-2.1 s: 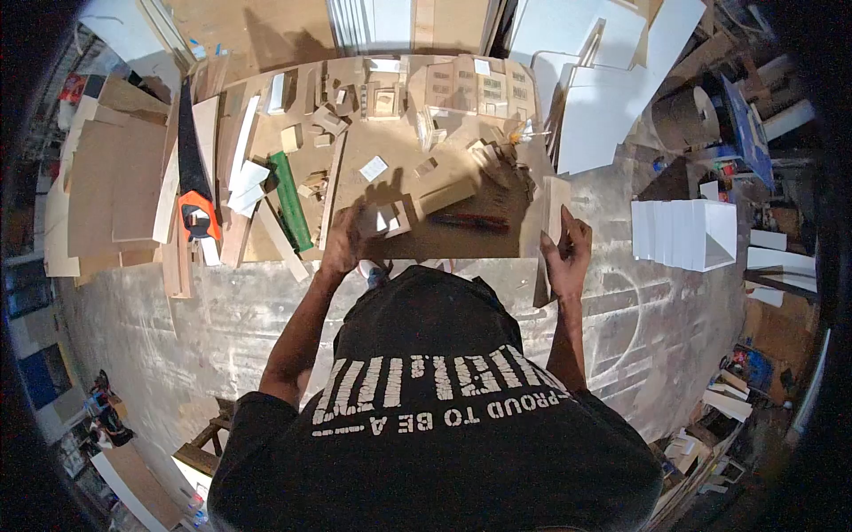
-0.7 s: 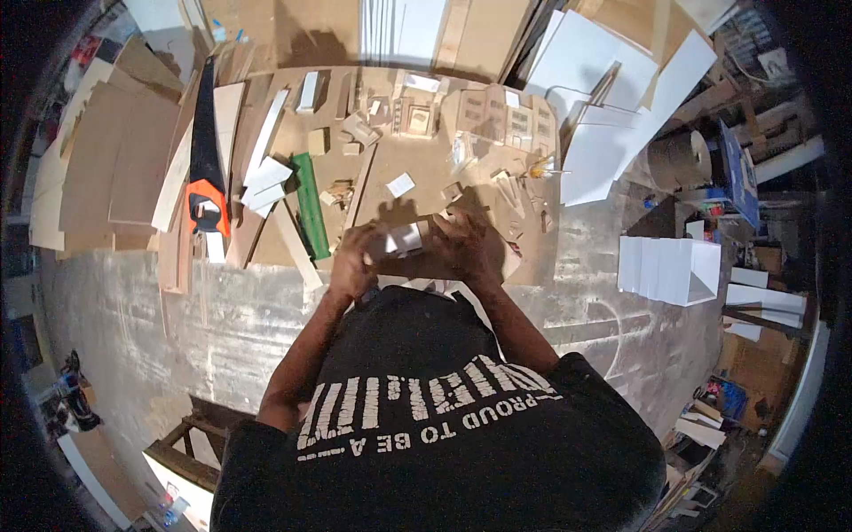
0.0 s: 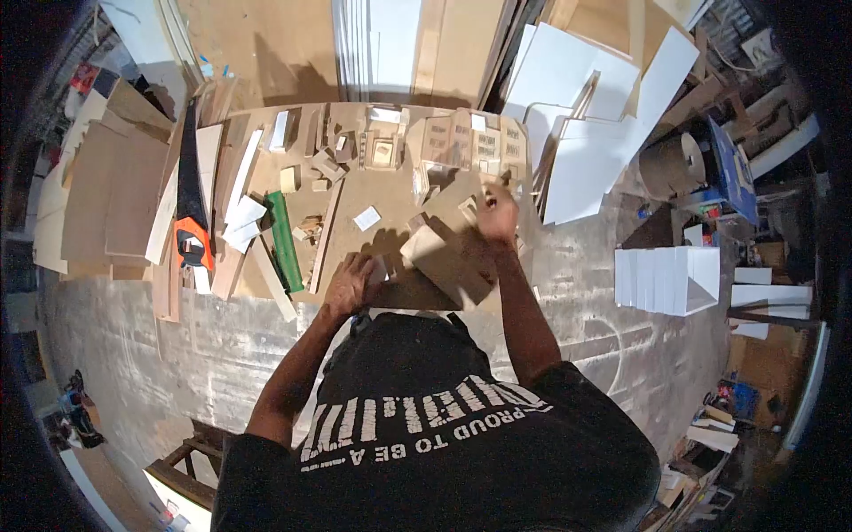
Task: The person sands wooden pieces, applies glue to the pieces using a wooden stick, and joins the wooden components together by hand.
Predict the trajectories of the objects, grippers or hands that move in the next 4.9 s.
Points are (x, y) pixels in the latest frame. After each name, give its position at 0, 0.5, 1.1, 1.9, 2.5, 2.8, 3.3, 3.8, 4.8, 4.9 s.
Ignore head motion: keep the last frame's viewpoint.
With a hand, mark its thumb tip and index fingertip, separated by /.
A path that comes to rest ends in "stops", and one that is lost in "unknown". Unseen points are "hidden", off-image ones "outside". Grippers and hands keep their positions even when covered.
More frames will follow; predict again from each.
sanding block with maroon sandpaper: (446, 265) (446, 265) (446, 265) (339, 260) (330, 192) (298, 237) (302, 199) (289, 238) (286, 263) (291, 266)
small white square piece: hidden hidden (363, 245) (338, 246) (320, 246) (299, 245) (282, 231) (282, 229) (278, 243) (280, 246)
left hand: (376, 286)/(376, 260) (350, 299)/(337, 284) (339, 255)/(355, 252) (320, 221)/(334, 227) (311, 235)/(319, 243) (289, 227)/(300, 235) (276, 220)/(283, 223) (285, 226)/(286, 225) (287, 243)/(288, 241) (289, 245)/(292, 243)
right hand: (480, 195)/(488, 184) (467, 123)/(480, 123) (374, 263)/(375, 243) (333, 264)/(345, 230) (312, 172)/(332, 152) (286, 225)/(303, 195) (286, 183)/(312, 159) (284, 235)/(298, 209) (277, 247)/(290, 227) (283, 250)/(300, 225)

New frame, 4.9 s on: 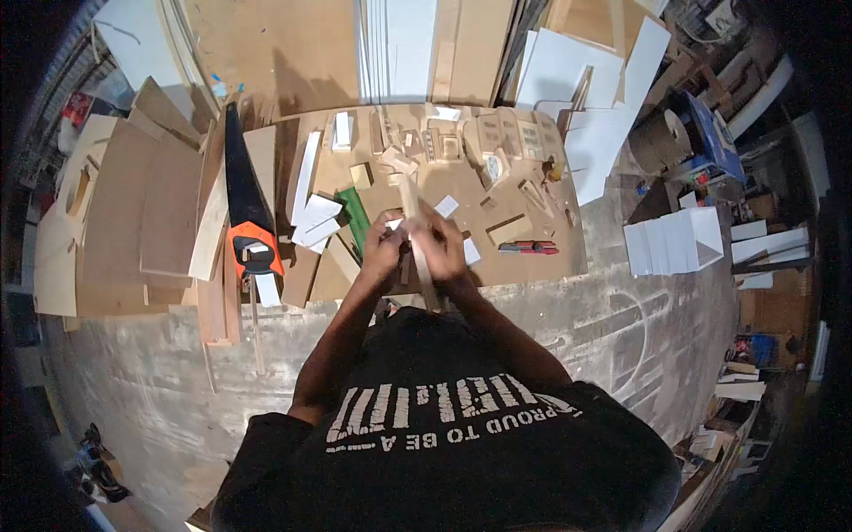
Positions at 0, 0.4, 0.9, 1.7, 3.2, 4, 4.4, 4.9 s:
sanding block with maroon sandpaper: (418, 242) (424, 227) (411, 205) (414, 215) (421, 215) (539, 265) (506, 233) (468, 221)
small white square piece: (397, 227) (403, 223) (394, 224) (397, 207) (408, 222) (451, 222) (440, 233) (440, 233)
left hand: (409, 224)/(408, 223) (409, 216)/(408, 215) (403, 220)/(403, 222) (401, 206)/(399, 201) (412, 221)/(416, 214) (447, 211)/(443, 197) (447, 210)/(440, 200) (445, 197)/(441, 193)
right hand: (411, 226)/(421, 203) (417, 205)/(420, 190) (407, 192)/(402, 193) (412, 206)/(405, 197) (424, 203)/(423, 186) (540, 250)/(545, 227) (502, 226)/(509, 201) (466, 213)/(463, 189)

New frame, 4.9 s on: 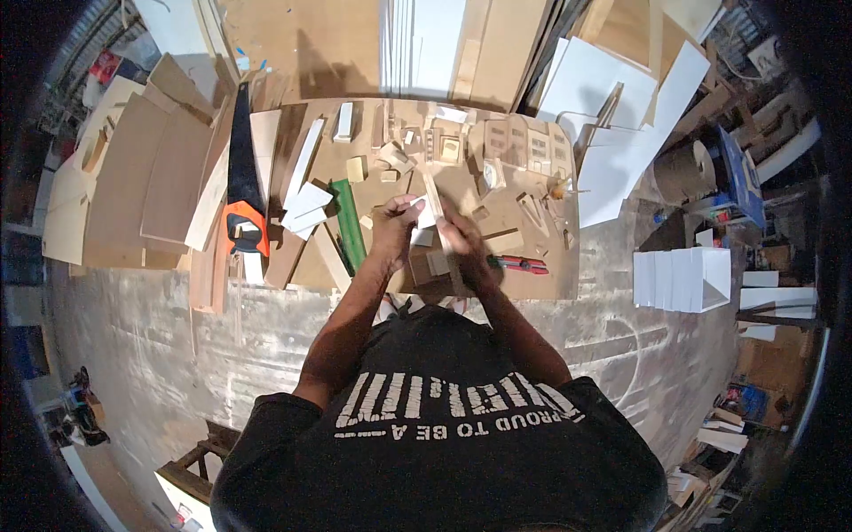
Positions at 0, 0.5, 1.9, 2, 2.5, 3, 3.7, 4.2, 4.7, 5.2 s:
sanding block with maroon sandpaper: (442, 233) (445, 229) (373, 234) (389, 216) (392, 239) (385, 242) (405, 231) (431, 215) (397, 272) (421, 241)
small white square piece: (423, 213) (431, 218) (384, 232) (381, 233) (380, 222) (376, 226) (391, 222) (397, 238) (382, 239) (405, 250)
left hand: (423, 204)/(420, 199) (436, 216)/(436, 212) (372, 218)/(381, 215) (379, 221)/(386, 218) (378, 216)/(381, 209) (380, 224)/(385, 218) (395, 223)/(398, 220) (396, 235)/(403, 233) (386, 238)/(393, 234) (408, 262)/(415, 254)
right hand: (439, 224)/(442, 199) (446, 216)/(459, 193) (368, 249)/(385, 213) (381, 228)/(401, 199) (385, 226)/(402, 199) (383, 230)/(401, 208) (405, 216)/(422, 196) (431, 183)/(443, 168) (387, 254)/(397, 227) (414, 219)/(429, 202)

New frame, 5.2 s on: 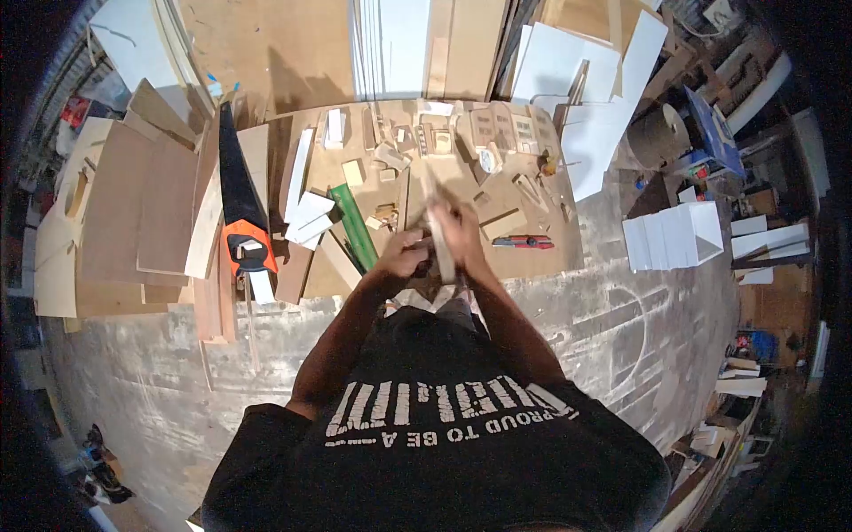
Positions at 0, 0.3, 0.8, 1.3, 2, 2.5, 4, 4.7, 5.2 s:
sanding block with maroon sandpaper: (439, 226) (435, 231) (420, 260) (430, 231) (437, 223) (449, 203) (543, 264) (563, 187) (510, 127)
small white square piece: (425, 238) (413, 228) (398, 236) (414, 238) (418, 239) (415, 234) (425, 212) stops
left hand: (430, 249)/(435, 240) (414, 228)/(412, 226) (403, 231)/(407, 228) (416, 234)/(423, 233) (423, 242)/(427, 232) (420, 234)/(416, 225) (427, 218)/(421, 203) (463, 266)/(456, 234) (439, 294)/(421, 264)
right hand: (431, 205)/(440, 188) (431, 214)/(425, 201) (416, 243)/(420, 219) (427, 216)/(439, 197) (429, 214)/(430, 205) (444, 179)/(443, 171) (548, 245)/(534, 243) (573, 191)/(573, 183) (516, 123)/(519, 119)

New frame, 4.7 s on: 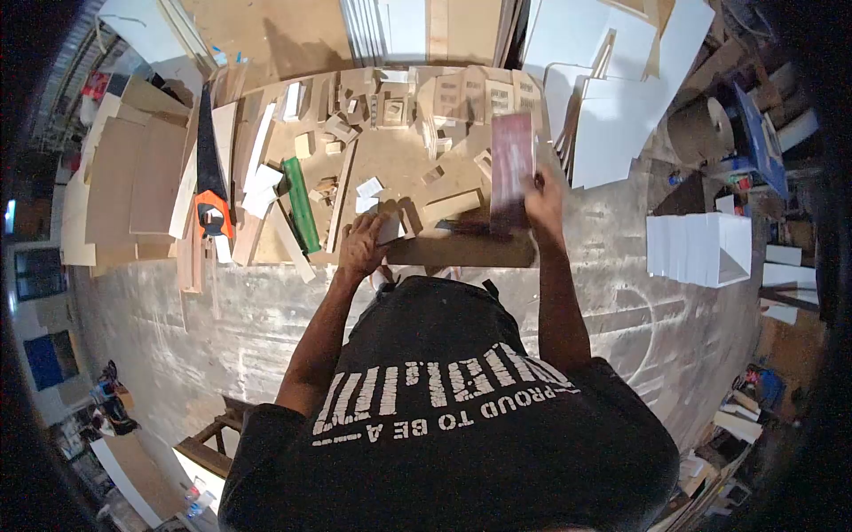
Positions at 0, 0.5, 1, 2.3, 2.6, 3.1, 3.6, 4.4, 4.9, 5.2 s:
sanding block with maroon sandpaper: (511, 170) (483, 95) stops
white-faced wooden block: (390, 227) (390, 227) (389, 227) (364, 182) stops
rectangular plywood piece: (451, 205) (451, 205) (443, 208) (399, 214) (391, 217) (395, 211) (392, 221) (393, 220) (462, 207) (444, 219)
left hand: (390, 248)/(385, 214) (358, 274)/(337, 243) (378, 248)/(367, 216) (373, 250)/(365, 214) (374, 246)/(361, 209) (374, 247)/(365, 215) (365, 230)/(369, 218) (359, 228)/(362, 213) (373, 261)/(363, 229) (396, 278)/(372, 249)
right hand: (524, 177)/(530, 166) (491, 90)/(498, 86) (459, 196)/(449, 181) (414, 216)/(411, 207) (397, 227)/(393, 220) (413, 211)/(410, 207) (413, 224)/(412, 216) (410, 227)/(412, 220) (477, 229)/(472, 231) (464, 240)/(461, 241)

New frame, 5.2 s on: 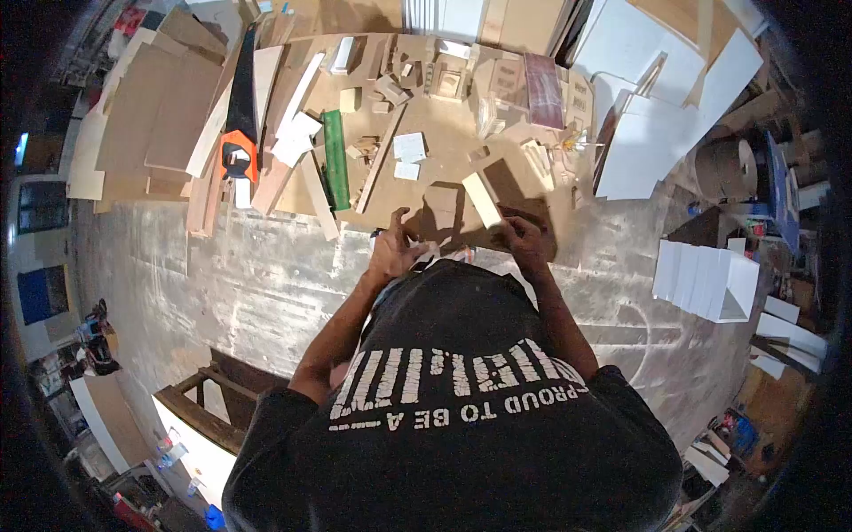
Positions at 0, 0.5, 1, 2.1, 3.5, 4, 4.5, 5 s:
rectangular plywood piece: (482, 199) (472, 196) (461, 199) (448, 190) (451, 199) (453, 198) (465, 186) (501, 172)
rectangular plywood piece: (442, 209) (444, 211) (460, 216) (446, 205) (447, 208) (448, 204) (459, 190) (493, 176)
left hand: (428, 250)/(407, 216) (458, 227)/(430, 190) (433, 202)/(429, 177) (426, 204)/(424, 192) (421, 189)/(423, 198) (442, 190)/(443, 180) (449, 170)/(464, 168) (493, 157)/(504, 151)
right hand: (503, 223)/(498, 225) (490, 218)/(492, 215) (487, 211)/(487, 198) (479, 196)/(470, 182) (476, 194)/(472, 181) (501, 208)/(505, 190) (591, 140)/(594, 139) (601, 134)/(601, 139)

